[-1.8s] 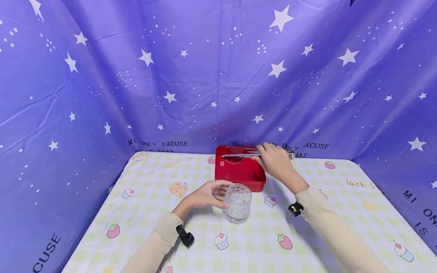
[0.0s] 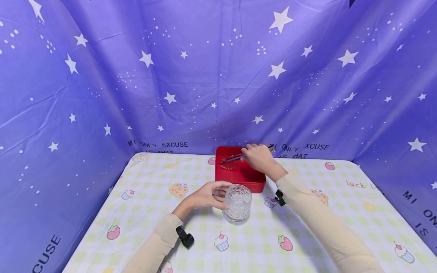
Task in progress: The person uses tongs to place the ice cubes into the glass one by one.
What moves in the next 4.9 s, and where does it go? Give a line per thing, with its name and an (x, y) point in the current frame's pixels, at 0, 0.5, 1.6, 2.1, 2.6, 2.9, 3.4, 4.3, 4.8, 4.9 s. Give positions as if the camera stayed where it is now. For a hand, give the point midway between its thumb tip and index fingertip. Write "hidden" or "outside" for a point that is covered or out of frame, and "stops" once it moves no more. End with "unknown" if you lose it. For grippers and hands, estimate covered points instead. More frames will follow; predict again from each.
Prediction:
metal tongs: (243, 155) (244, 156) (243, 158) (243, 159) (246, 155) (251, 153) (259, 153) (267, 163) (269, 159) (269, 159)
clear ice cube: (222, 163) (222, 163) (221, 163) (220, 162) (220, 154) (221, 151) (226, 148) hidden hidden hidden
right hand: (249, 156) (251, 156) (251, 161) (250, 161) (252, 155) (257, 154) (268, 153) (278, 163) stops

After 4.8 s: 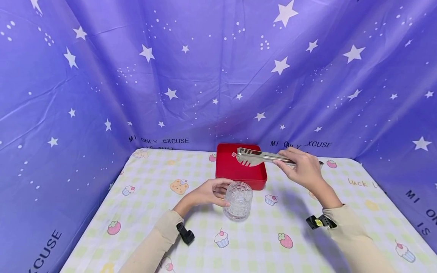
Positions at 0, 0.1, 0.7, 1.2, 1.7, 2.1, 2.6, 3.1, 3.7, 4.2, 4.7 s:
metal tongs: (270, 157) (271, 156) (274, 151) (271, 146) (267, 147) (263, 149) (261, 151) (261, 152) (265, 154) (269, 150) (274, 153)
clear ice cube: (243, 156) (243, 156) (243, 156) (243, 156) (243, 156) (243, 156) (243, 156) (242, 154) (242, 153) (241, 144) (241, 148)
right hand: (282, 160) (282, 159) (281, 151) (280, 145) (278, 150) (272, 153) (269, 153) (270, 155) (273, 156) (278, 150) (284, 152)

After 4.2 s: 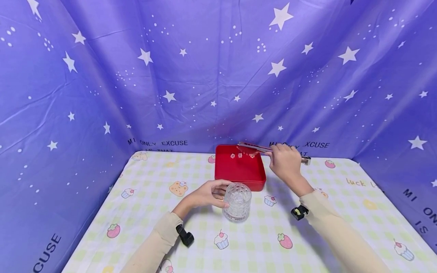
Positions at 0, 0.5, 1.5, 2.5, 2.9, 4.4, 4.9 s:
metal tongs: (267, 151) (272, 154) (269, 171) (269, 160) (265, 151) (254, 151) (252, 152)
clear ice cube: (239, 145) (239, 149) (238, 178) hidden hidden hidden hidden
right hand: (276, 150) (282, 153) (281, 171) (278, 159) (273, 151) (260, 155) (259, 155)

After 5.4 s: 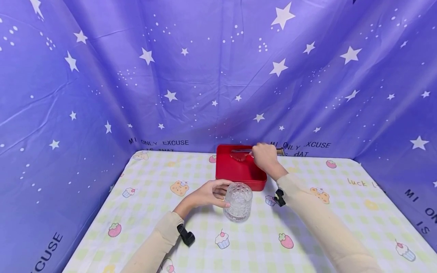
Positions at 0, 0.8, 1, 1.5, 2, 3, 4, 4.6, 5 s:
metal tongs: (253, 152) (258, 152) (262, 152) (266, 156) (268, 164) (269, 173) (269, 152) (263, 148) (261, 149)
clear ice cube: (233, 153) (230, 147) (232, 146) (234, 150) (234, 164) (238, 178) hidden hidden hidden
right hand: (260, 155) (267, 151) (270, 152) (277, 156) (280, 164) (279, 174) (276, 152) (271, 149) (269, 149)

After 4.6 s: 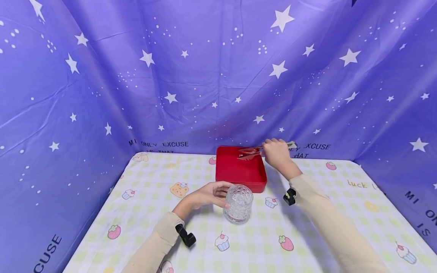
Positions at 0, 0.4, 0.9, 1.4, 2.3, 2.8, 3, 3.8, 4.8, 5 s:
metal tongs: (263, 149) (261, 150) (260, 151) (262, 150) (273, 165) (272, 176) (271, 178) (269, 176) (266, 158) (263, 158)
clear ice cube: (241, 156) (241, 156) (241, 155) (238, 152) (240, 166) (240, 183) (238, 186) hidden hidden hidden
right hand: (270, 151) (269, 150) (270, 153) (271, 152) (286, 164) (284, 175) (283, 177) (278, 175) (275, 160) (273, 157)

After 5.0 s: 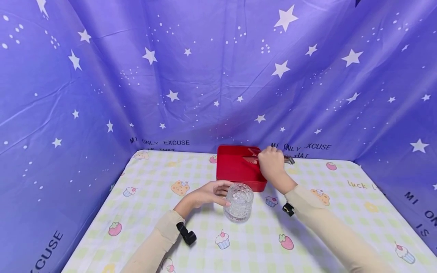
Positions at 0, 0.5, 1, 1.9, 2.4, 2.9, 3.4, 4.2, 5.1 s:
metal tongs: (264, 157) (263, 157) (264, 157) (266, 159) (267, 158) (266, 159) (267, 160) (272, 157) (267, 165)
clear ice cube: (254, 155) (254, 155) (252, 158) (250, 158) (249, 158) (246, 158) (244, 158) (242, 150) (236, 173)
right hand: (274, 156) (268, 156) (272, 159) (271, 161) (275, 161) (274, 163) (277, 162) (281, 156) (276, 166)

